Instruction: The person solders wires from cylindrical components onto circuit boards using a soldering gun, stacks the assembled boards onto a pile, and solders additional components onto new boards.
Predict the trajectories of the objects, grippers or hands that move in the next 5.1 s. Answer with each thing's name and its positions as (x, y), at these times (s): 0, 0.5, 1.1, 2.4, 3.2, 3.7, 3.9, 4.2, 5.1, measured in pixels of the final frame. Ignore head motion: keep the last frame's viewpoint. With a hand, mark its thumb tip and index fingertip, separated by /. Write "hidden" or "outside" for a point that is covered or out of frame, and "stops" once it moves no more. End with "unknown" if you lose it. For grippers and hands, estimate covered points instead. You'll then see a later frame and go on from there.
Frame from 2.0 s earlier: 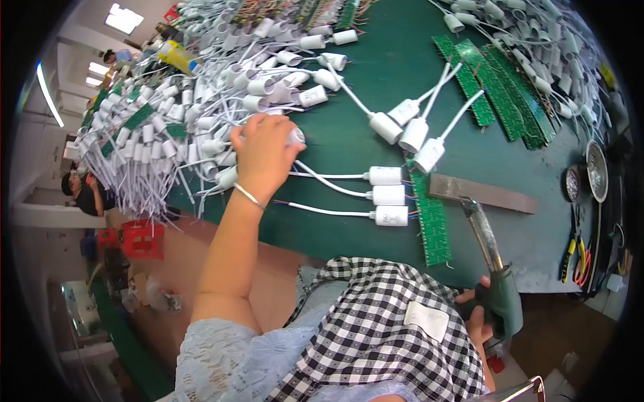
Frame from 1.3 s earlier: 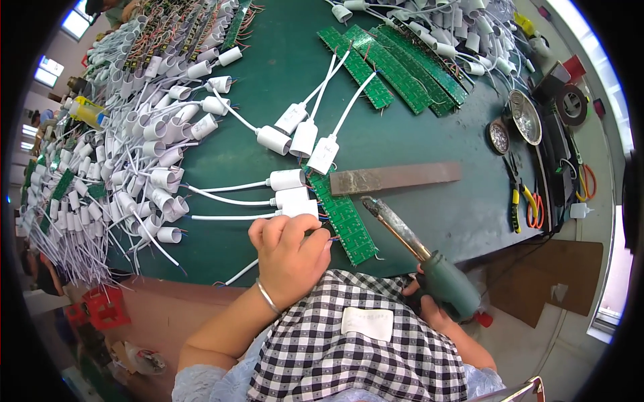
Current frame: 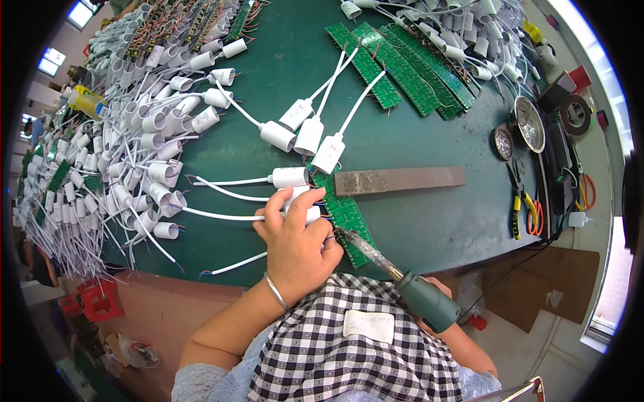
green soldering gun: (421, 295) (427, 294) (437, 294) (432, 295) (433, 291) (439, 288) (439, 288) (442, 284) (427, 295)
left hand: (325, 240)/(321, 240) (324, 240)/(321, 240) (325, 239)/(321, 241) (325, 240)/(321, 240) (325, 240)/(321, 240) (324, 239)/(321, 241) (324, 242)/(325, 234) (326, 255)/(325, 246) (323, 244)/(321, 243)
right hand: (409, 306)/(408, 286) (411, 313)/(413, 279) (417, 305)/(414, 285) (414, 307)/(414, 287) (410, 307)/(413, 278) (415, 304)/(417, 274) (416, 303)/(418, 274) (419, 298)/(416, 281) (414, 304)/(412, 285)

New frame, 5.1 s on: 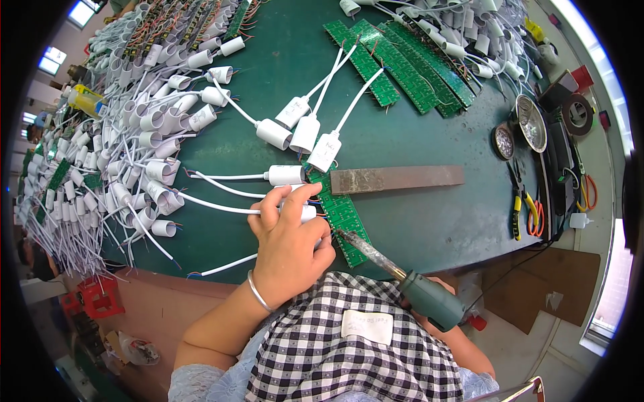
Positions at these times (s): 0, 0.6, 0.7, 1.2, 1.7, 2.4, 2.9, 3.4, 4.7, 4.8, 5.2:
green soldering gun: (426, 295) (440, 303) (438, 300) (435, 298) (437, 293) (465, 270) (457, 255) (461, 265) (447, 291) (448, 291) (441, 296)
white cylindrical socket with cable: (307, 242) (306, 243) (307, 242) (306, 242) (306, 240) (322, 212) stops
white cylindrical socket with cable: hidden hidden hidden hidden hidden hidden (114, 183) (250, 236) (320, 249) stops
left hand: (320, 243)/(318, 242) (321, 241)/(319, 240) (320, 241)/(319, 241) (321, 241)/(319, 240) (312, 254)/(312, 236) (313, 204)/(326, 190) (119, 185)/(104, 187) (248, 248)/(239, 223) (335, 248)/(332, 239) (332, 249)/(330, 242) (332, 249)/(328, 249)
right hand: (411, 304)/(411, 285) (417, 318)/(424, 279) (418, 315)/(422, 277) (417, 310)/(420, 275) (413, 309)/(416, 274) (443, 291)/(442, 257) (439, 279)/(437, 244) (438, 288)/(432, 254) (423, 310)/(422, 286) (423, 309)/(422, 285) (420, 310)/(419, 291)

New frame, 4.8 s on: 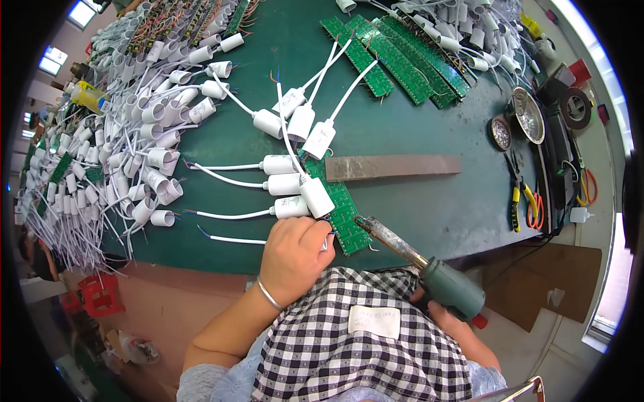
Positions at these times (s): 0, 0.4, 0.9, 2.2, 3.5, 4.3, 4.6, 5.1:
green soldering gun: (447, 283) (439, 288) (434, 288) (432, 283) (466, 246) (463, 272) (466, 273) (455, 289)
white cylindrical socket with cable: (316, 241) (314, 243) (313, 244) (310, 240) (305, 227) stops
white cylindrical socket with cable: hidden hidden hidden hidden hidden (157, 140) (294, 278) (310, 248)
left hand: (328, 239)/(325, 231) (327, 239)/(323, 238) (326, 238)/(322, 238) (324, 235)/(322, 237) (342, 232)/(333, 224) (161, 156)/(152, 131) (301, 279)/(303, 266) (326, 251)/(327, 250)
right hand: (422, 302)/(420, 277) (418, 303)/(416, 283) (415, 298)/(413, 293) (413, 300)/(411, 280) (446, 279)/(444, 249) (438, 294)/(432, 259) (445, 295)/(430, 260) (437, 311)/(427, 286)

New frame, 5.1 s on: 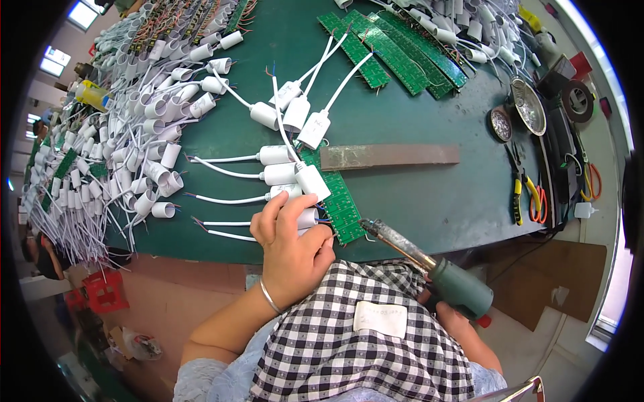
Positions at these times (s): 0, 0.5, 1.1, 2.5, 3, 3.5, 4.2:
green soldering gun: (455, 283) (440, 288) (437, 288) (455, 266) (451, 264) (447, 272) (461, 271)
right hand: (436, 306)/(426, 280) (418, 303)/(418, 291) (418, 304)/(417, 294) (447, 292)/(440, 262) (440, 291)/(436, 262) (434, 296)/(430, 274) (438, 301)/(434, 275)

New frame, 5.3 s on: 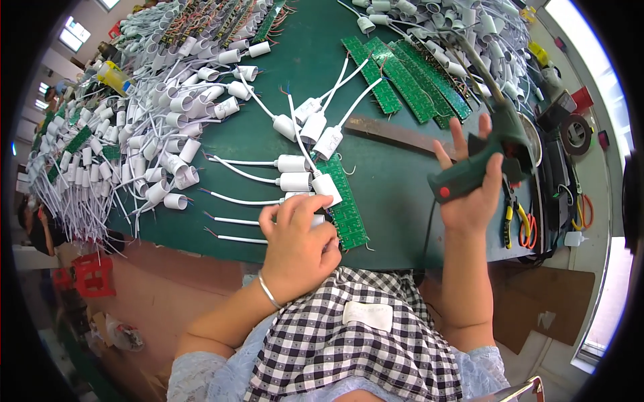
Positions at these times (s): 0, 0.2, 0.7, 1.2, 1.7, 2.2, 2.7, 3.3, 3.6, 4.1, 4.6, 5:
green soldering gun: (503, 146) (498, 182) (504, 201) (521, 220) (526, 213) (511, 186) (508, 185) (517, 208) (517, 220) (521, 223) (509, 217) (512, 219)
green circuit board with white sockets: (342, 203) (344, 208) (306, 214) (78, 110) (146, 15) (177, 17) (180, 24) (178, 16) stops
white cylindrical socket with cable: (310, 220) (276, 211) (186, 186) (116, 163) hidden hidden hidden hidden hidden hidden hidden hidden
white cylindrical socket with cable: (314, 244) (285, 240) (196, 223) (111, 200) hidden hidden hidden hidden hidden hidden hidden hidden
green circuit board strip: (371, 75) (371, 75) (371, 75) (371, 75) (371, 75) (371, 75) (371, 75) (371, 75) (371, 75) (374, 79) (363, 76) (340, 75)
green circuit board strip: (401, 79) (401, 79) (401, 79) (401, 79) (401, 79) (401, 79) (401, 79) (401, 79) (401, 79) (401, 79) (370, 82) (341, 86)
left hand: (328, 245)/(326, 243) (377, 206)/(367, 188) (324, 196)/(324, 161) (62, 75)/(87, 47) (157, 10)/outside (180, 23)/(175, 10) (188, 30)/(191, 9) (227, 43)/(231, 13) (249, 60)/(248, 28) (367, 84)/(401, 84) (344, 82)/(373, 83) (324, 84)/(342, 85)
right hand: (499, 153)/(494, 125) (495, 193)/(488, 162) (502, 211)/(494, 178) (519, 231)/(512, 195) (520, 223)/(514, 186) (509, 199)/(501, 167) (506, 202)/(497, 167) (515, 220)/(508, 186) (515, 234)/(510, 199) (517, 237)/(513, 202) (508, 230)/(502, 198) (510, 232)/(505, 200)

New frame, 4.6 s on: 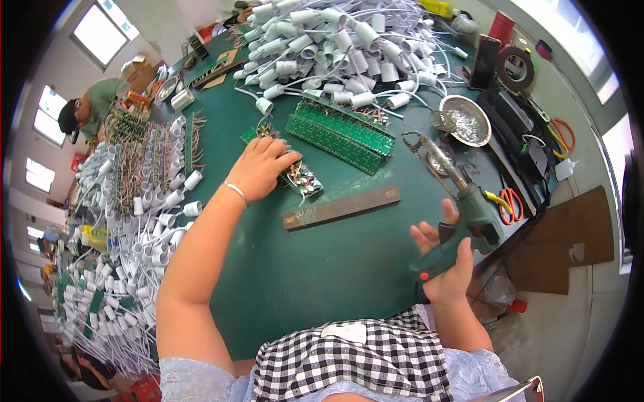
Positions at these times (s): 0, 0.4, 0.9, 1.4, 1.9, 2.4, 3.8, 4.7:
green soldering gun: (471, 221) (475, 221) (485, 222) (483, 228) (487, 234) (487, 241) (483, 227) (462, 204)
flat rusty metal bar: (341, 208) (341, 208) (341, 208) (341, 208) (341, 208) (341, 208) (341, 208) (341, 244)
green circuit board strip: (280, 164) (259, 177) (259, 185) (253, 183) stops
green circuit board strip: (290, 163) (268, 182) (255, 188) (238, 201) (229, 205) (296, 279) (307, 271) (306, 274)
left hand: (271, 173)/(294, 159) (255, 185)/(271, 177) (263, 178)/(245, 159) (230, 198)/(224, 183) (233, 201)/(218, 180) (311, 295)/(307, 293) (288, 272)/(280, 265) (320, 277)/(308, 256)
right hand: (472, 237)/(458, 204) (475, 238)/(462, 202) (484, 237)/(468, 204) (482, 244)/(464, 212) (483, 254)/(467, 220) (488, 258)/(470, 223) (483, 241)/(462, 209) (462, 221)/(442, 188)

